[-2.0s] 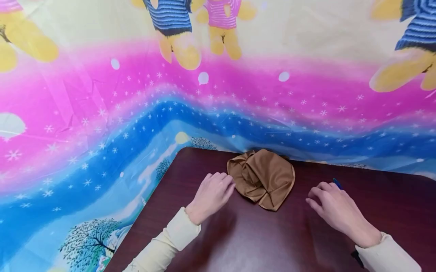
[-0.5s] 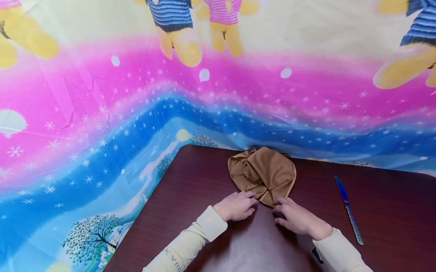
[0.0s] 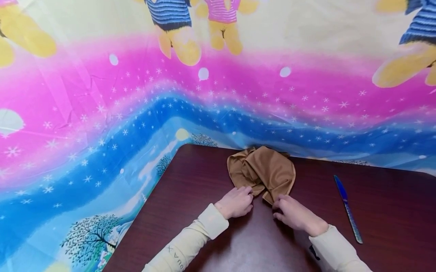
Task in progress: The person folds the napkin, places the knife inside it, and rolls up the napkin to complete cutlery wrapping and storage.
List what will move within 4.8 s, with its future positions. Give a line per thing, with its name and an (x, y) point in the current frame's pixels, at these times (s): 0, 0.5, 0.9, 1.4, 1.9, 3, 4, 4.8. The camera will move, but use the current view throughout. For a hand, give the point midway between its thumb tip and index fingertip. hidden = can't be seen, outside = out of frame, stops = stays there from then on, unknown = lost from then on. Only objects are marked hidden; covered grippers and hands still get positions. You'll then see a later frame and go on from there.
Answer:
brown cloth napkin: (263, 172) (262, 170) (260, 168) (258, 167) (257, 168) (265, 189) (262, 202) (262, 202)
left hand: (253, 204) (248, 194) (243, 187) (238, 182) (233, 176) (217, 187) (204, 189) (227, 190)
right hand: (276, 215) (281, 204) (285, 197) (297, 190) (302, 191) (325, 211) (315, 219) (295, 204)

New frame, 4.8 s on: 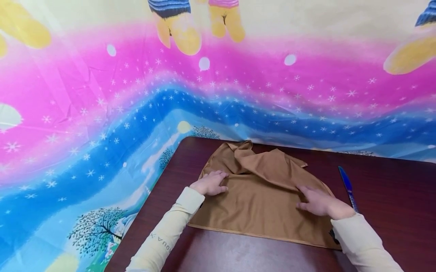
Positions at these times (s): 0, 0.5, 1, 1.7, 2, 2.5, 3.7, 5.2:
brown cloth napkin: (265, 194) (266, 208) (267, 210) (269, 209) (270, 209) (272, 204) (275, 205) (272, 207)
left hand: (230, 182) (232, 189) (231, 173) (239, 165) (239, 166) (224, 153) (229, 157) (231, 192)
right hand: (299, 196) (312, 204) (320, 189) (312, 189) (312, 183) (325, 161) (312, 193) (314, 206)

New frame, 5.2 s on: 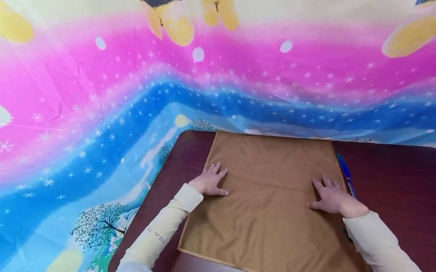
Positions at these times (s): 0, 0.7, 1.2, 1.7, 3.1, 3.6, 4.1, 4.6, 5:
left hand: (230, 183) (226, 211) (222, 216) (218, 219) (180, 256) (181, 259) (182, 246) (184, 248) (187, 247)
right hand: (313, 194) (317, 217) (330, 233) (337, 240) (297, 169) stops

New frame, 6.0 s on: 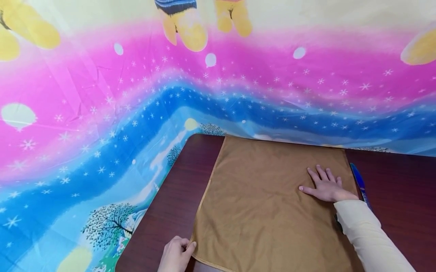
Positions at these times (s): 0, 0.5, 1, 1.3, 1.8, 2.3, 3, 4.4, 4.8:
left hand: (196, 249) (194, 247) (198, 243) (202, 239) (205, 233) (205, 231) (212, 225) (227, 210) (230, 204)

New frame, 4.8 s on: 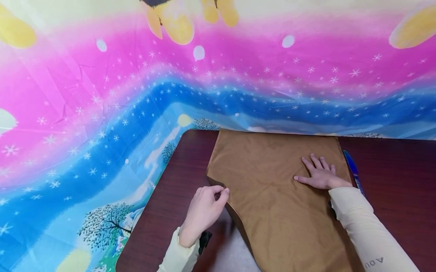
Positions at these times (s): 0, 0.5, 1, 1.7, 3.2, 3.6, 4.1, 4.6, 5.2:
brown cloth napkin: (280, 194) (281, 194) (282, 194) (283, 193) (285, 192) (287, 191) (289, 192) stops
left hand: (225, 198) (232, 193) (236, 187) (243, 181) (259, 171) (264, 170) (270, 168) (276, 165) (275, 163)

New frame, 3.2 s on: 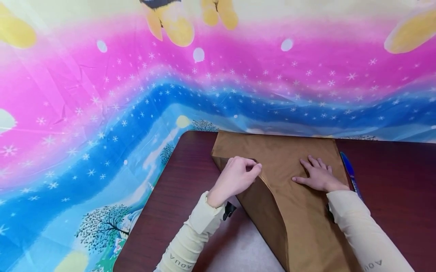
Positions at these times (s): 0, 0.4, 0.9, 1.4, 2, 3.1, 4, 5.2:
brown cloth napkin: (284, 193) (286, 192) (287, 192) (289, 193) (290, 193) (291, 194) (291, 194) (293, 191)
left hand: (258, 172) (263, 171) (268, 169) (275, 166) (274, 164) (274, 161) (263, 183) (260, 201)
right hand: (300, 169) (300, 169) (303, 170) (299, 163) (280, 162) (278, 157) (284, 153) (299, 146)

